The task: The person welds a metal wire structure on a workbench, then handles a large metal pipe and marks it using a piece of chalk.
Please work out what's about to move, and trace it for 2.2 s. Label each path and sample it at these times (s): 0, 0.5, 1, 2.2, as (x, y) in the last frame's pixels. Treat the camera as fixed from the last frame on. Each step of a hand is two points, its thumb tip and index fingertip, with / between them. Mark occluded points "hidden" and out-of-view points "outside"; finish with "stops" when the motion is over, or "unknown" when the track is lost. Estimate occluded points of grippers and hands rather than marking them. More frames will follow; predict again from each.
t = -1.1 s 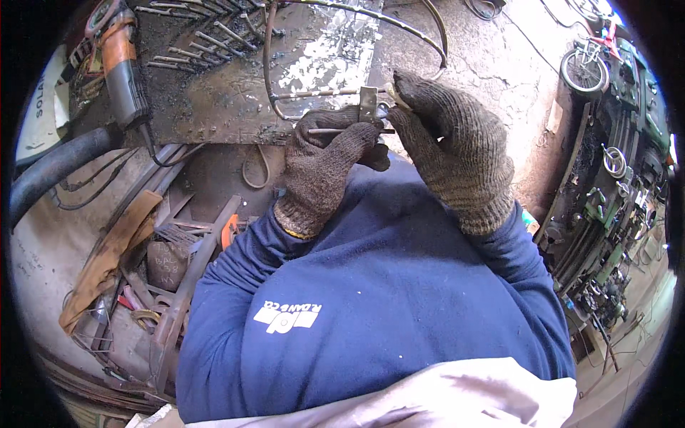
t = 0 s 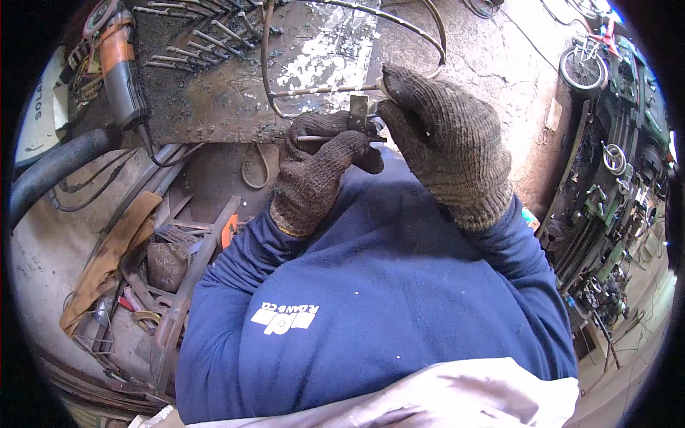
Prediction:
thin metal rod: (336, 138) (355, 133) (361, 126) (355, 126)
flat metal measuring gauge: (359, 114) (379, 112) (381, 105) (379, 105)
white chalk piece: (383, 89) (416, 99) (416, 97) hidden
left hand: (358, 151)/(366, 137) (375, 134)/(378, 128) (383, 128)/(386, 122) (376, 124)/(379, 123)
right hand: (387, 112)/(391, 79) (417, 114)/(422, 83) (416, 114)/(422, 84) (410, 123)/(412, 91)

